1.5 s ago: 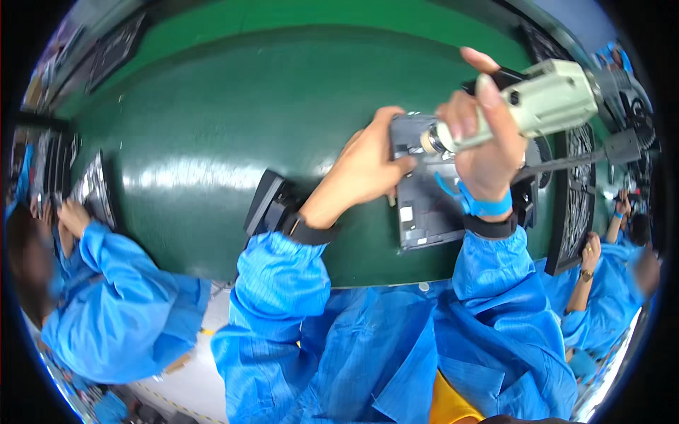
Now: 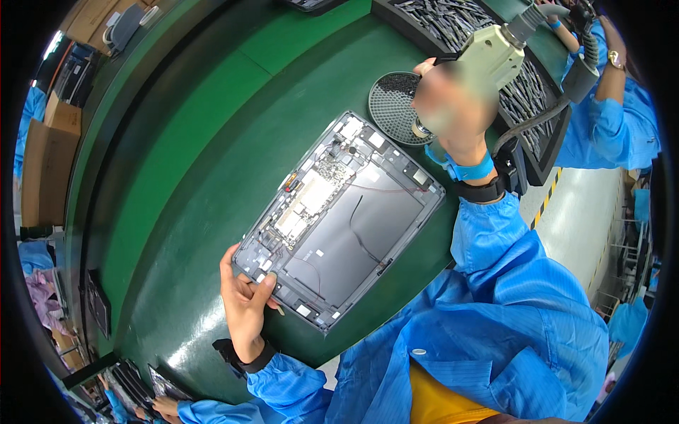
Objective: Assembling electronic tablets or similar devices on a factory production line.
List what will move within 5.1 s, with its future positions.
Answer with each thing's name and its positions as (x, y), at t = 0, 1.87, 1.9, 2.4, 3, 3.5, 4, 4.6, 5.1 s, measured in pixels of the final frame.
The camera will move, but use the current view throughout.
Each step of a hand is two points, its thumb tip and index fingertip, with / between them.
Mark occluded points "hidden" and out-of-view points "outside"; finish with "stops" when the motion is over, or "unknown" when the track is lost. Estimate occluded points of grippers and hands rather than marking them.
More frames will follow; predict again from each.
pale green electric screwdriver: (475, 74) (230, 347) (229, 346) (225, 358) (521, 112) (482, 73) (506, 93) stops
open gray tablet chassis: (339, 220) (338, 221) (338, 222) (339, 219) (345, 213) (336, 216) (333, 215) (313, 214) (211, 148)
left hand: (272, 275)/(238, 245) (274, 248)/(253, 231) (274, 248)/(253, 231) (275, 245)/(254, 226) (282, 263)/(251, 229) (249, 258)/(231, 244) (293, 282)/(287, 296) (272, 283)/(255, 279) (159, 210)/(158, 212)
right hand: (428, 67)/(421, 72) (229, 306)/(225, 298) (230, 305)/(227, 298) (229, 305)/(227, 299) (511, 75)/(484, 60) (452, 98)/(450, 84) (440, 183)/(442, 157) (424, 220)/(419, 190) (444, 219)/(445, 214)

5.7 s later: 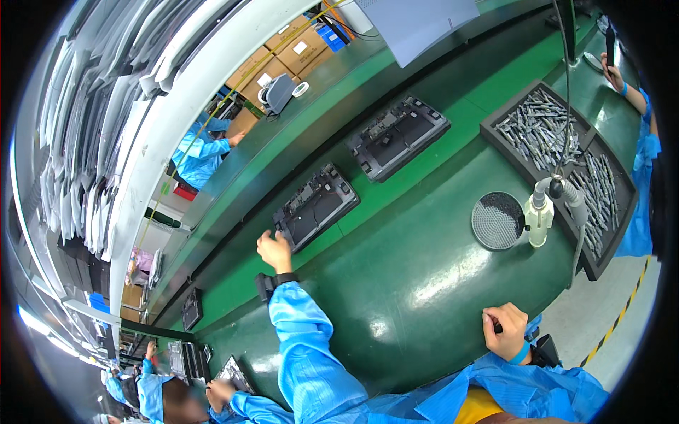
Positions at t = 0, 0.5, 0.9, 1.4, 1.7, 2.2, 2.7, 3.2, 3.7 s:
open gray tablet chassis: (316, 208) (295, 222) stops
open gray tablet chassis: (399, 138) (383, 142) (391, 144) (377, 158) (397, 251) (435, 310) stops
small black speaker module: hidden hidden hidden (359, 164) (359, 164) (359, 164) (445, 325) (452, 310) (429, 336)
left hand: (280, 230)/(273, 232) (364, 166)/(352, 174) (369, 163)/(360, 172) (348, 187)/(347, 189) (364, 294)/(358, 283) (411, 352)/(400, 344) (401, 347)/(383, 342) (396, 338)/(392, 336) (396, 342)/(396, 338)
right hand: (490, 316)/(490, 312) (489, 312)/(491, 307) (490, 318)/(491, 314) (491, 313)/(491, 311) (500, 311)/(498, 307) (508, 314)/(508, 309) (437, 333)/(432, 319) (432, 323)/(431, 308) (422, 336)/(416, 328)

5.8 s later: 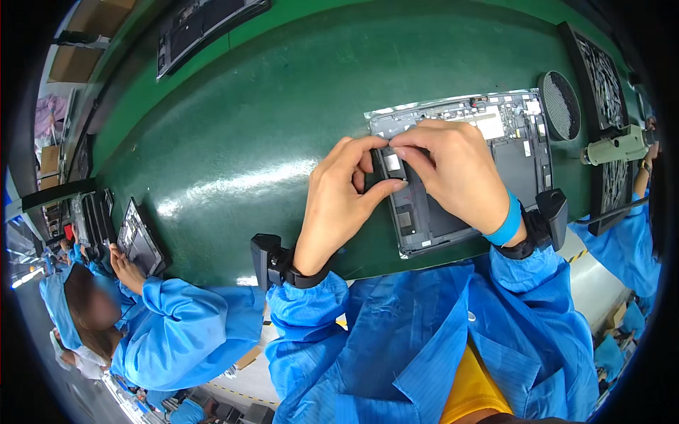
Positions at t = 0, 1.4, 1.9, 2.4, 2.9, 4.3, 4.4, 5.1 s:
pale green electric screwdriver: (616, 146) (616, 146) (620, 140) (624, 132) (627, 125) (637, 142) (645, 162) (460, 108)
left hand: (396, 187)/(384, 149) (401, 160)/(379, 108) (405, 142)/(393, 103) (407, 149)/(396, 110) (379, 154)/(371, 124) (383, 155)/(366, 119) (394, 152)/(377, 115) (404, 149)/(381, 109)
right hand: (408, 148)/(405, 144) (616, 173)/(624, 163) unknown

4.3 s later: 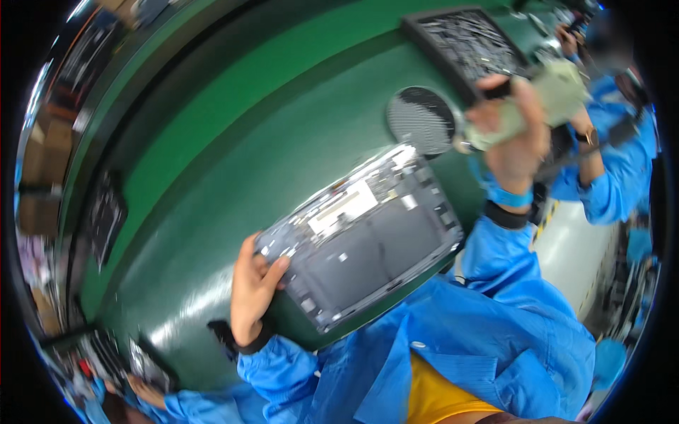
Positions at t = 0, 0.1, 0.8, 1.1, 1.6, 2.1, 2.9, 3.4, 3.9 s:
pale green electric screwdriver: (525, 108) (539, 130) (263, 256) (261, 246) (274, 244) (268, 166) (388, 93) (379, 123) (328, 148)
left hand: (288, 260)/(267, 232) (294, 254)/(273, 226) (300, 249)/(272, 222) (302, 250)/(275, 222) (293, 259)/(248, 228) (407, 221)/(401, 203) (359, 306)/(364, 299) (315, 222)/(303, 208) (318, 217)/(309, 216)
right hand: (524, 86)/(487, 80) (553, 105)/(500, 92) (247, 257)/(229, 246) (242, 250)/(229, 237) (244, 240)/(225, 235) (239, 197)/(262, 191) (347, 109)/(327, 138) (310, 130)/(261, 163) (321, 94)/(290, 123)

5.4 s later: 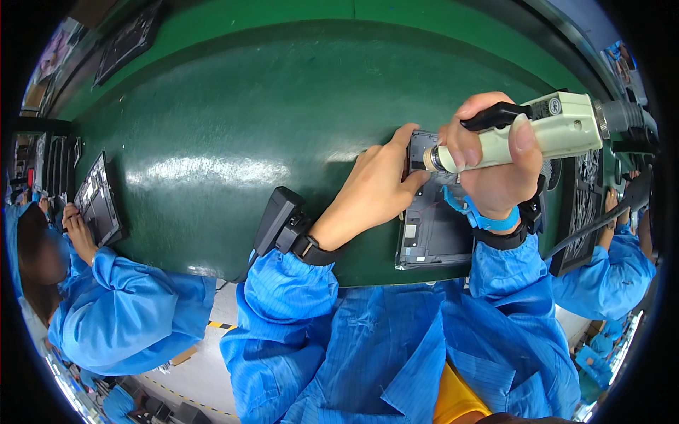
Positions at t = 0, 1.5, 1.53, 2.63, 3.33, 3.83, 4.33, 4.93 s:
pale green electric screwdriver: (517, 135) (601, 185) (601, 184) (594, 224) (439, 213) (390, 229) (485, 237) (600, 223)
open gray tablet chassis: (456, 201) (433, 202) (431, 203) (449, 208) (442, 200) (437, 198) (443, 205) (443, 198)
left hand: (421, 172)/(416, 130) (383, 161)/(373, 135) (381, 161)/(372, 135) (398, 167)/(397, 135) (407, 170)/(403, 133) (403, 166)/(397, 127) (408, 169)/(410, 134) (387, 184)/(384, 126)
right hand: (516, 121)/(464, 111) (596, 167)/(578, 151) (594, 166)/(576, 150) (628, 282)/(609, 204) (551, 213)/(443, 153) (500, 253)/(417, 176) (491, 227)/(424, 170) (603, 205)/(587, 188)

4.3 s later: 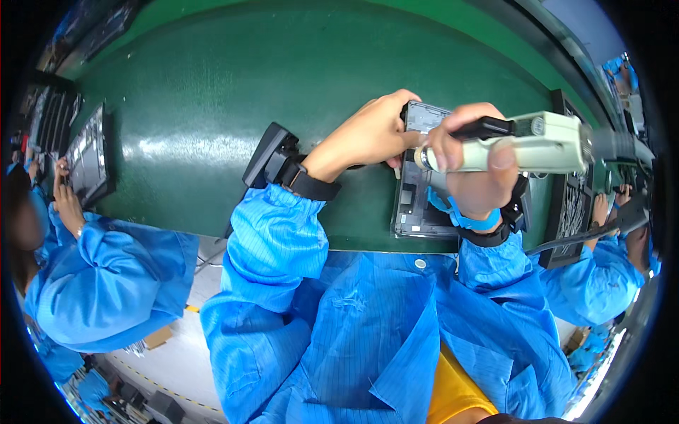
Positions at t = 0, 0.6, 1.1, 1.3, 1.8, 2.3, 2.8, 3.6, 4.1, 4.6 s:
pale green electric screwdriver: (509, 146) (591, 195) (580, 181) stops
open gray tablet chassis: (446, 178) (455, 176) (439, 174) (441, 173) (456, 177) (456, 173) (436, 146) (435, 135) stops
left hand: (418, 136)/(419, 107) (398, 149)/(396, 99) (383, 141)/(383, 91) (387, 141)/(384, 92) (402, 146)/(392, 100) (392, 167)/(375, 154) (371, 159)/(347, 112) (360, 144)/(331, 94) (358, 142)/(327, 89) (352, 144)/(336, 102)
right hand: (509, 149)/(445, 115) (593, 182)/(577, 169) (534, 245)/(559, 221) (603, 248)/(600, 230) (576, 200)/(573, 201) (511, 217)/(523, 202) (488, 215)/(500, 193) (486, 215)/(494, 194) (486, 208)/(491, 190) (487, 208)/(494, 188)

